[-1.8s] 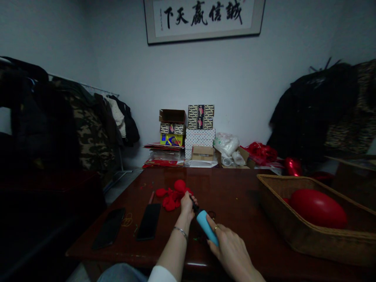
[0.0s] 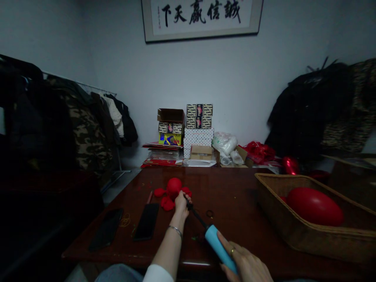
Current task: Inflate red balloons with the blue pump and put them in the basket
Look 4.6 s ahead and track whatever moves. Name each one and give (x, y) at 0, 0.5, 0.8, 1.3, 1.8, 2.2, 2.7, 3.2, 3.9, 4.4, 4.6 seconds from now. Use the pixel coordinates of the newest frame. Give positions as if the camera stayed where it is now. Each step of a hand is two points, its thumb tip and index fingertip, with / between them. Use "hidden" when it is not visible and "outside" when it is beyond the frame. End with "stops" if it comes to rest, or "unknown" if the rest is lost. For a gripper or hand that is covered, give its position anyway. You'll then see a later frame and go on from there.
red balloon: (175, 186) (178, 185) (175, 185) (178, 187) (174, 185) (176, 184) (180, 185) (179, 194) (176, 191) (170, 184) (172, 183)
blue hand pump: (217, 242) (209, 230) (203, 224) (204, 223) (221, 242) (211, 230) (204, 219) (206, 220) (205, 224) (220, 241) (219, 240)
right hand: (229, 265)/(218, 234) (219, 246)/(211, 221) (213, 240)/(205, 217) (215, 240)/(206, 217) (234, 265)/(223, 236) (223, 250)/(213, 224) (212, 234)/(205, 211) (214, 235)/(208, 212) (215, 241)/(207, 217) (234, 265)/(221, 235) (233, 263)/(220, 234)

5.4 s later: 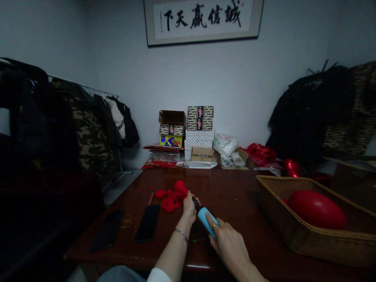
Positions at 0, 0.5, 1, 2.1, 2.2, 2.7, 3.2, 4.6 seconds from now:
red balloon: (180, 186) (174, 191) (178, 186) (177, 186) (180, 186) (182, 182) (175, 190) (178, 187)
blue hand pump: (207, 221) (218, 238) (214, 231) (217, 235) (218, 235) (208, 220) (213, 233) (205, 223)
left hand: (190, 190)/(194, 196) (183, 189)/(187, 194) (189, 190)/(192, 195) (185, 188)/(189, 194) (185, 188)/(189, 193) (190, 189)/(192, 194) (183, 190)/(186, 195) (186, 192)/(189, 197)
right hand: (217, 235)/(208, 213) (232, 258)/(219, 232) (225, 249)/(215, 223) (229, 254)/(220, 226) (229, 252)/(221, 225) (215, 233)/(210, 211) (225, 250)/(214, 225) (215, 239)/(207, 216)

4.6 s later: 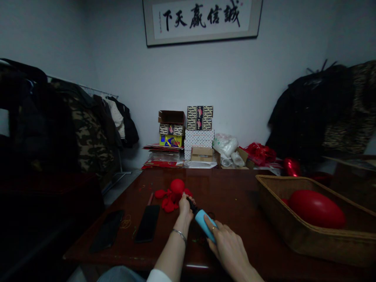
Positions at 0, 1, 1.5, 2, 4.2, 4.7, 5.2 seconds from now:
blue hand pump: (204, 223) (214, 237) (204, 224) (214, 240) (210, 233) (203, 228) (218, 247)
right hand: (214, 239)/(206, 216) (226, 257)/(215, 229) (214, 240)/(205, 216) (229, 264)/(216, 234) (221, 252)/(211, 225) (213, 245)/(204, 220) (233, 273)/(220, 240)

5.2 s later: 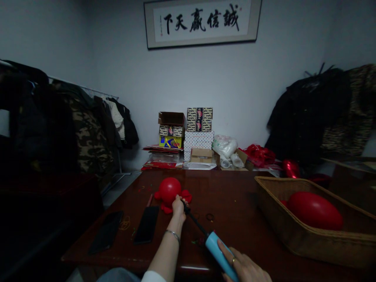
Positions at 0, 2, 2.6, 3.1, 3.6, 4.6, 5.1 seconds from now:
blue hand pump: (217, 248) (221, 249) (204, 226) (222, 248) (219, 246) (215, 242) (218, 247)
left hand: (179, 193)/(181, 198) (181, 189)/(185, 196) (186, 191)/(190, 199) (181, 190)/(184, 196) (181, 189)/(184, 195) stops
right hand: (232, 274)/(219, 241) (236, 272)/(223, 239) (214, 242)/(206, 218) (236, 272)/(223, 240) unknown

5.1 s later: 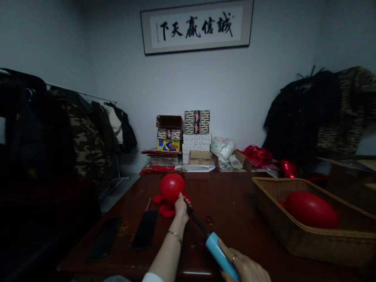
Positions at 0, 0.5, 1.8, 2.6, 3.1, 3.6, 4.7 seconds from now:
blue hand pump: (217, 250) (203, 229) (210, 240) (215, 250) (213, 247) (200, 228) (214, 248)
left hand: (181, 191)/(184, 198) (187, 193)/(191, 202) (185, 195)/(188, 201) (180, 194)/(183, 200) (181, 192)/(184, 198) unknown
right hand: (232, 274)/(219, 242) (212, 244)/(206, 220) (223, 260)/(212, 231) (228, 273)/(217, 240) (227, 269)/(216, 238) (208, 242)/(203, 219) (227, 273)/(215, 239)

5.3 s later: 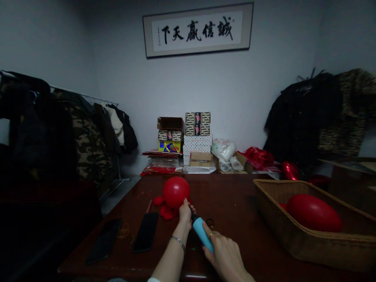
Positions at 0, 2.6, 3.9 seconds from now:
blue hand pump: (202, 233) (213, 247) hidden
right hand: (210, 247)/(205, 223) (226, 268)/(214, 237) unknown

